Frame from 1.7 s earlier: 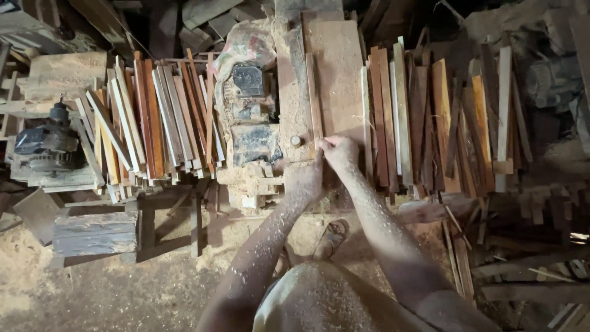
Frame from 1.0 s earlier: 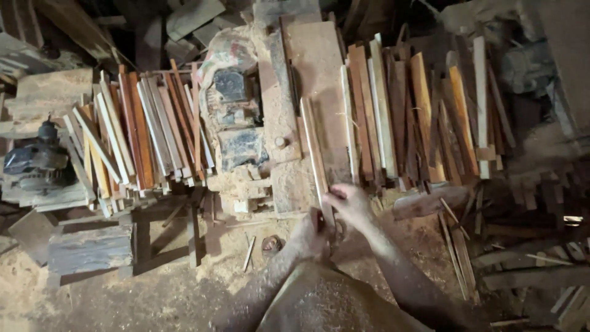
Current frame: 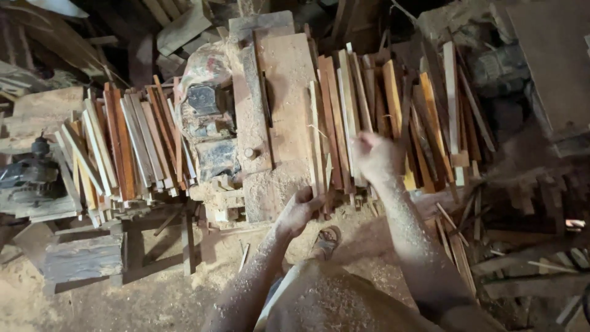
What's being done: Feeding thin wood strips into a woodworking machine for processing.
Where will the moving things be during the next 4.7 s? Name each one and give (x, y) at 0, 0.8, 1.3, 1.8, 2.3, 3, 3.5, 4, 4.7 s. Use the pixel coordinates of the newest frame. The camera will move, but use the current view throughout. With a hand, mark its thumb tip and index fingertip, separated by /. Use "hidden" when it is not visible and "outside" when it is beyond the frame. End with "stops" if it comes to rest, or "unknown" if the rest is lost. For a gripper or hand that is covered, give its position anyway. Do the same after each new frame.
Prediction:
thin whitish wood strip: (318, 143) (118, 148) (66, 152) hidden hidden hidden hidden hidden hidden
thin pale tan wood strip: (257, 128) (145, 123) (109, 129) (125, 138) stops
orange-brown wood slat: (395, 111) (395, 111) (395, 111) (395, 111) (395, 111) (389, 116) (311, 144) (293, 191) (289, 189)
left hand: (329, 199)/(328, 201) (144, 201)/(144, 200) (111, 182)/(89, 177) (185, 176)/(177, 161) (337, 160)/(330, 141) (368, 163)/(362, 149) (318, 161)/(318, 172) (296, 224)/(298, 223) (299, 240)/(297, 233)
right hand: (350, 145)/(357, 136) (153, 185)/(166, 181) (115, 171)/(126, 162) (193, 163)/(197, 139) (363, 132)/(375, 122) (386, 139)/(397, 140) (333, 149)/(335, 141) (289, 161)/(296, 154) (282, 167)/(288, 162)

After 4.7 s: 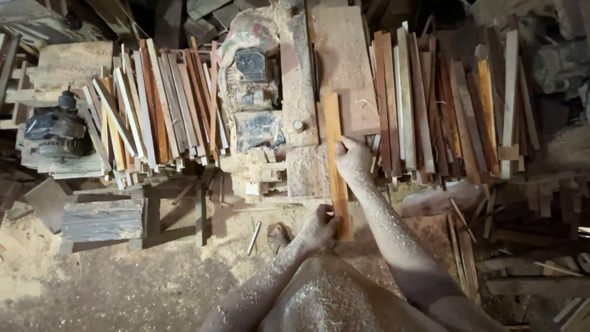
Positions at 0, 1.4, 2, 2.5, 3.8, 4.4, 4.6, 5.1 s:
orange-brown wood slat: (337, 166) (329, 138) (324, 109) (327, 147) (328, 165) (328, 148) (326, 135) (324, 111)
left hand: (339, 219)/(334, 212) (333, 208)/(330, 167) (333, 182)/(327, 139) (343, 206)/(330, 194) (344, 236)/(334, 208) (337, 228)/(329, 186) (337, 215)/(327, 169) (338, 184)/(326, 143)
right hand: (334, 142)/(339, 138) (324, 113)/(328, 109) (326, 121)/(330, 117) (328, 162)/(334, 160) (323, 148)/(330, 142) (322, 133)/(328, 127) (319, 118)/(326, 115) (323, 132)/(331, 128)

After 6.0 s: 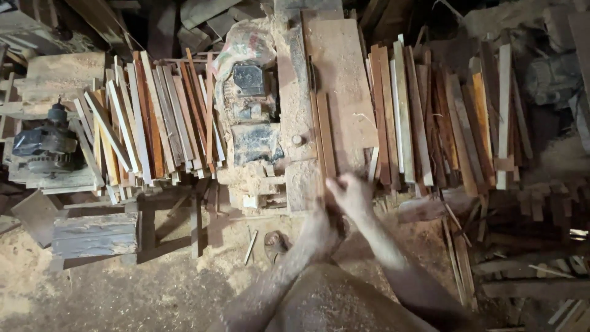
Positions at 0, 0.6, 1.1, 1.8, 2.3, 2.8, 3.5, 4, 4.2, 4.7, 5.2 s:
orange-brown wood slat: (326, 161) (374, 148) (331, 192) (324, 170) (319, 139) (316, 118) (327, 194) (336, 151) (325, 179) (320, 169) (319, 150)
narrow orange-brown wood strip: hidden (361, 132) (362, 117) stops
left hand: (332, 217)/(326, 198) (360, 180)/(356, 172) (339, 243)/(337, 243) (323, 242)/(326, 221) (320, 213)/(326, 178) (319, 178)/(323, 159) (334, 239)/(332, 245) (341, 227)/(339, 219) (341, 234)/(336, 235) (341, 241)/(330, 210) (329, 220)/(326, 181)
right hand: (324, 182)/(337, 181) (369, 166)/(374, 163) (321, 178)/(333, 166) (313, 153)/(323, 146) (313, 144)/(322, 143) (317, 139)/(322, 137) (341, 210)/(331, 181) (333, 147)/(332, 153) (318, 166)/(322, 161) (315, 154)/(320, 149) (313, 135)/(318, 132)

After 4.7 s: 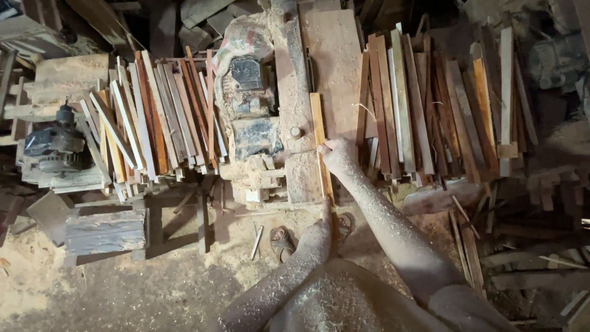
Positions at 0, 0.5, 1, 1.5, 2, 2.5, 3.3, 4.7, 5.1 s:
orange-brown wood slat: (322, 161) (320, 142) (317, 124) (316, 108) (318, 101) (340, 163) (368, 120) (122, 105) hidden
narrow orange-brown wood strip: (362, 106) (362, 106) (362, 106) (362, 106) (362, 106) (362, 106) (362, 106) (160, 101) hidden
left hand: (345, 233)/(334, 203) (332, 212)/(328, 173) (333, 198)/(323, 157) (320, 171)/(323, 150) (331, 167)/(324, 132) (357, 219)/(347, 209) (385, 174)/(374, 176) (146, 155)/(131, 150) (220, 155)/(215, 142)
right hand: (317, 147)/(322, 142) (314, 128)/(320, 125) (316, 147)/(321, 143) (315, 129)/(319, 127) (319, 125)/(322, 129) (342, 189)/(349, 184) (427, 120)/(446, 112) (146, 144)/(157, 135) (228, 148)/(226, 136)

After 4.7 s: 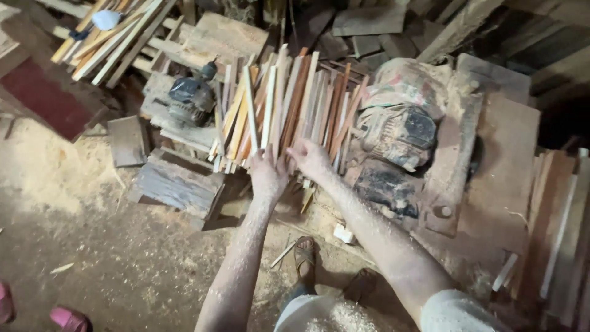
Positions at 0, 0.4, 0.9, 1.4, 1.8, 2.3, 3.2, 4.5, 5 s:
pale greenish wood slat: (564, 237) (564, 237) (561, 226) (578, 234) (491, 256) (446, 256) (431, 237) (449, 193) (466, 280)
left hand: (283, 158)/(270, 146) (385, 212)/(384, 196) (510, 270)/(503, 251) (547, 290)/(532, 267) (529, 330)/(508, 312) (444, 311)/(435, 301) (419, 313)/(427, 284) (442, 262)/(457, 226) outside
right hand: (288, 148)/(297, 141) (379, 200)/(381, 187) (553, 251)/(565, 247) outside (507, 289)/(493, 285) (471, 243)/(475, 239) (457, 228)/(460, 224) (459, 198)/(461, 195) (479, 300)/(489, 278)

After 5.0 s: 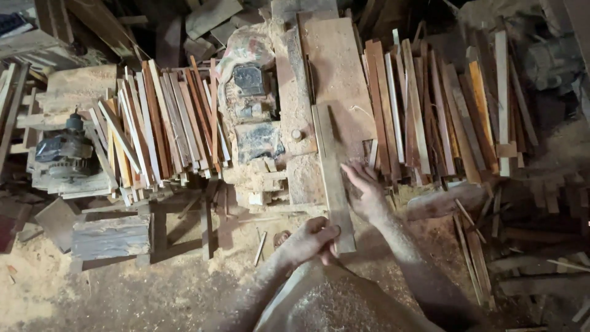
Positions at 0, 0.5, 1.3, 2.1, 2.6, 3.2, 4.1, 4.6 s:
pale greenish wood slat: (334, 178) (338, 164) (329, 167) (323, 137) (320, 122) (317, 104) (326, 139) (372, 139)
left hand: (337, 229)/(336, 236) (342, 222)/(341, 216) (331, 242)/(327, 203) (334, 212)/(325, 170) (333, 195)/(321, 152) (333, 172)/(318, 133) (339, 199)/(326, 175) (381, 197)/(368, 185)
right hand: (349, 188)/(342, 166) (339, 143)/(339, 139) (324, 145)/(329, 141) (322, 140)/(324, 137) (324, 139)/(328, 135) (320, 122)/(326, 119) (326, 155)/(333, 157) (371, 150)/(379, 145)

